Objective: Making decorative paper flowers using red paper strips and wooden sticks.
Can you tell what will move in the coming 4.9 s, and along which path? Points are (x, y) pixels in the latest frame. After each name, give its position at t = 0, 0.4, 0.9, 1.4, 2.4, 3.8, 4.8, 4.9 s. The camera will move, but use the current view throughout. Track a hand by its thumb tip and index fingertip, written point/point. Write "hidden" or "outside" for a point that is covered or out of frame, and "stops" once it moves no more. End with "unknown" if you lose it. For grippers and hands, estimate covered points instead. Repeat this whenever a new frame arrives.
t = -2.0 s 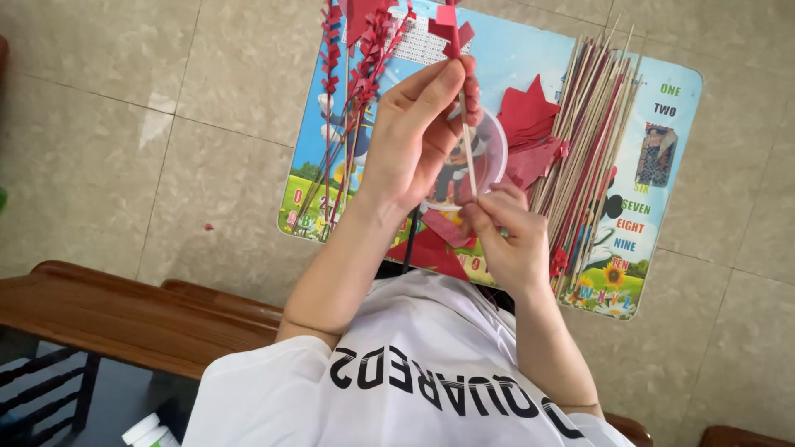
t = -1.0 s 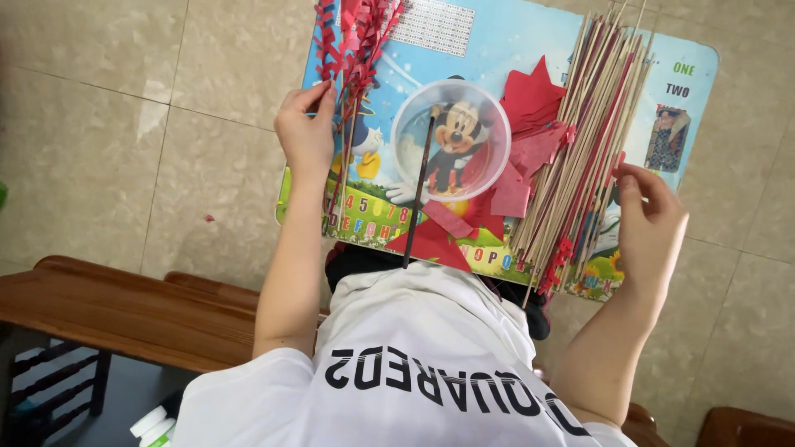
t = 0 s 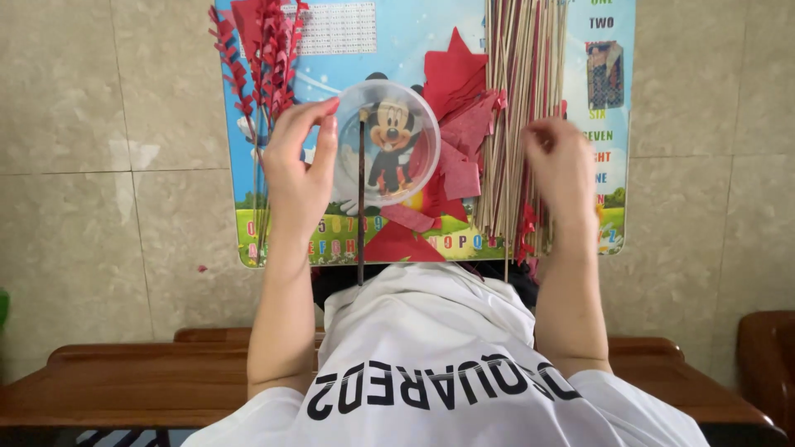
pink paper sheet: (463, 151) (463, 151) (463, 151) (463, 151) (463, 151) (451, 148) (444, 130) (446, 128)
left hand: (328, 118)/(329, 104) (332, 120)/(335, 100) (336, 122)/(341, 101) (431, 138)/(458, 109) (244, 124)/(233, 116) (312, 128)/(312, 110) (367, 129)/(368, 100) (371, 129)/(374, 100)
right hand: (527, 136)/(534, 131) (547, 166)/(556, 164) (540, 162)/(541, 160) (526, 162)/(521, 155) (468, 122)/(475, 92) (446, 186)/(456, 157) (450, 162)/(462, 143) (438, 170)/(449, 155)

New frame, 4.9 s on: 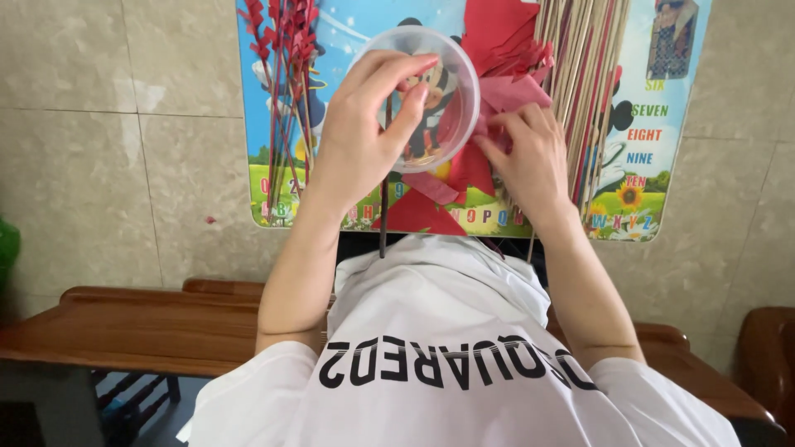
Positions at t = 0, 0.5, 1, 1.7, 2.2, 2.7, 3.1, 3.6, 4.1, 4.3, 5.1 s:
thin red-tinted wooden stick: hidden hidden hidden hidden hidden hidden hidden hidden (619, 55) (637, 68) (683, 55)
long fringed red paper strip: hidden hidden (516, 85) (515, 74) (542, 46) (524, 42) (486, 15) outside (414, 31) (412, 50) (395, 40)
crumpled fringed red paper strip: hidden hidden (529, 65) (529, 65) (546, 70) (542, 64) (556, 69) (526, 41) (537, 45) stops
pink paper sheet: (512, 97) (503, 105) (504, 115) (513, 109) stops
left hand: (422, 93)/(429, 60) (451, 113)/(461, 85) (481, 141)/(492, 99) (507, 94)/(495, 85) (553, 80)/(540, 66) (531, 64)/(544, 52) (505, 35)/(510, 18) (416, 4)/outside (409, 20)/(427, 17) (410, 9)/(428, 16) (390, 24)/(395, 9)
right hand: (481, 142)/(495, 127) (478, 142)/(494, 134) (521, 124)/(527, 112) (562, 97)/(552, 86) (526, 97)/(535, 88) (536, 85)/(545, 66) (565, 86)/(576, 79) (526, 99)/(543, 69) (625, 48)/(633, 49) (635, 59)/(645, 57) (688, 58)/(685, 42)

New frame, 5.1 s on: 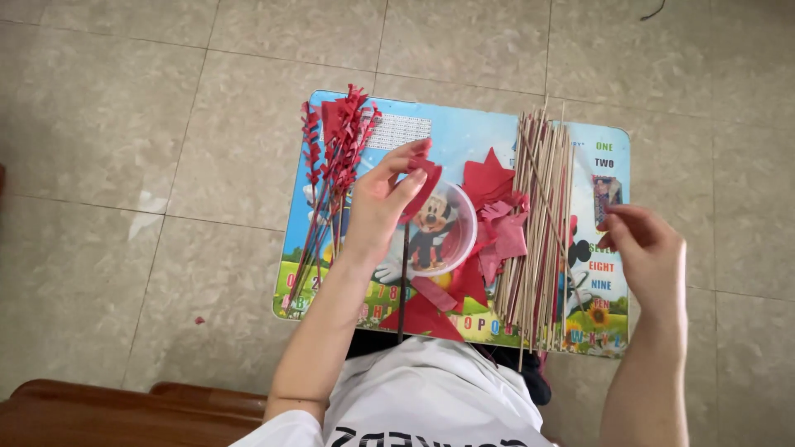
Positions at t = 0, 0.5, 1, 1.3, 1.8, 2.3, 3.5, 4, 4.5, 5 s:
thin red-tinted wooden stick: (609, 217) (591, 218) (601, 213) (567, 232) (540, 261) (546, 231) (538, 227) (535, 234) (532, 231) (529, 230)
long fringed red paper strip: (422, 186) (378, 178) (382, 157) (373, 159) (398, 148) (462, 136) (505, 164) (508, 167) (503, 167) (517, 161)
left hand: (422, 177)/(425, 169) (380, 166)/(377, 153) (382, 160)/(380, 144) (377, 153)/(372, 139) (401, 136)/(404, 125) (464, 127)/(470, 106) (523, 145)/(524, 128) (518, 149)/(523, 137) (510, 144)/(501, 110) (532, 169)/(518, 116)
right hand: (612, 219)/(608, 209) (517, 203)/(518, 204) (522, 205)/(521, 206) (550, 236)/(547, 230) (548, 272)/(544, 259) (555, 244)/(548, 233) (531, 242)/(531, 235) (532, 244)/(541, 236) (533, 239)/(527, 235) (531, 237)/(533, 235)

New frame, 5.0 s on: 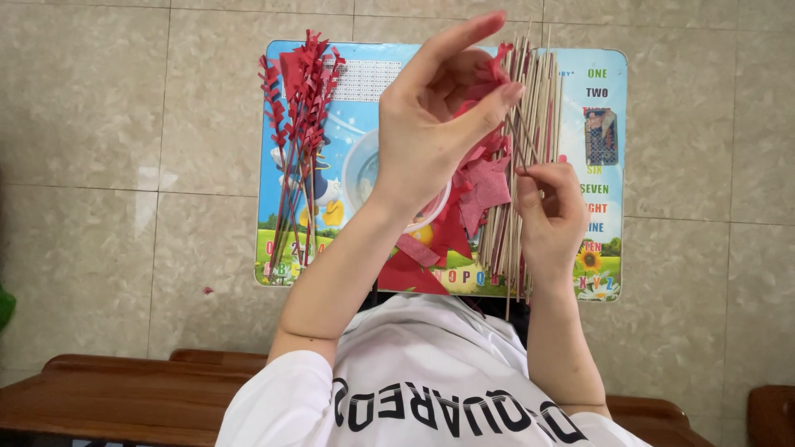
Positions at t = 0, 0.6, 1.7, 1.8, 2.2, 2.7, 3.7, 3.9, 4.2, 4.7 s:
thin red-tinted wooden stick: (522, 169) (511, 168) (503, 160) (501, 158) (499, 145) (506, 135) (505, 122) (505, 118) (507, 116) (499, 112)
long fringed red paper strip: (494, 89) (494, 80) (497, 89) (495, 87) (499, 84) (514, 93) (510, 94) (512, 96) (514, 101) (508, 92)
left hand: (512, 98)/(491, 32) (488, 81)/(474, 75) (482, 88)/(483, 71) (482, 88)/(483, 68) (493, 98)/(493, 80) (505, 106)/(508, 89) (509, 109)/(508, 94) (507, 111)/(507, 95) (513, 121)/(511, 104) (506, 116)/(506, 109)
right hand: (525, 177)/(526, 175) (511, 183)/(519, 175) (506, 186)/(515, 178) (503, 186)/(513, 179) (501, 184)/(512, 177) (505, 180)/(519, 176) (508, 179)/(519, 171) (515, 173)/(510, 172) (511, 177)/(514, 170) (503, 178)/(488, 177)

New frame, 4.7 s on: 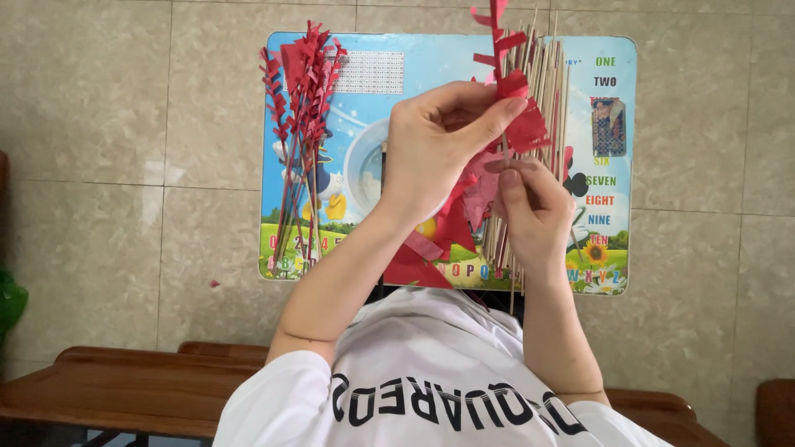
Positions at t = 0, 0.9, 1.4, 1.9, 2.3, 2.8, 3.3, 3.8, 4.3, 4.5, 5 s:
thin red-tinted wooden stick: (502, 106) (498, 95) (462, 106) (340, 85) (332, 89) (376, 100) (377, 97) (352, 91) (383, 107) (387, 96) (401, 107)
long fringed red paper strip: (511, 84) (493, 76) (425, 77) (288, 77) (282, 81) (335, 85) (338, 80) (319, 79) (329, 85) (339, 75) (342, 83)
left hand: (508, 109)/(508, 103) (504, 112)/(511, 101) (463, 111)/(467, 105) (320, 82)/(326, 83) (313, 86)/(317, 83) (375, 98)/(383, 100) (368, 94)/(379, 95) (347, 87)/(353, 82) (378, 112)/(386, 93) (383, 108)/(389, 84) (420, 108)/(414, 74)
right hand: (507, 173)/(491, 172) (511, 160)/(511, 152) (498, 142)/(505, 129) (422, 172)/(410, 158) (409, 163)/(407, 148) (448, 150)/(433, 149) (451, 160)/(437, 161) (486, 214)/(476, 207) (481, 152)/(477, 145) (479, 147)/(476, 140) (481, 143)/(484, 137)

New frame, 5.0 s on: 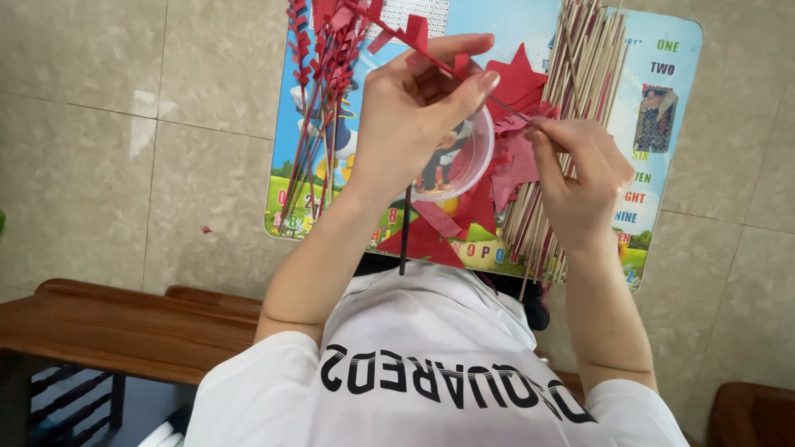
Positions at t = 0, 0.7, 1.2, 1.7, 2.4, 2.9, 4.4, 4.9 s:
thin red-tinted wooden stick: (460, 77) (483, 68) (497, 74) (491, 73) (485, 71) (479, 74) (333, 101) hidden
long fringed red paper strip: (404, 37) (455, 22) (483, 26) (474, 23) (466, 25) (468, 32) (335, 42) hidden
left hand: (489, 82)/(487, 40) (496, 92)/(476, 26) (499, 100)/(500, 82) (496, 101)/(503, 78) (493, 96)/(506, 84) (485, 94)/(500, 73) (307, 73)/(301, 60) (389, 87)/(393, 69)
right hand: (535, 131)/(541, 124) (530, 139)/(533, 134) (509, 148)/(522, 145) (509, 152)/(517, 146) (519, 153)/(521, 146) (500, 165)/(507, 156) (624, 147)/(634, 136) (559, 139)/(567, 139)

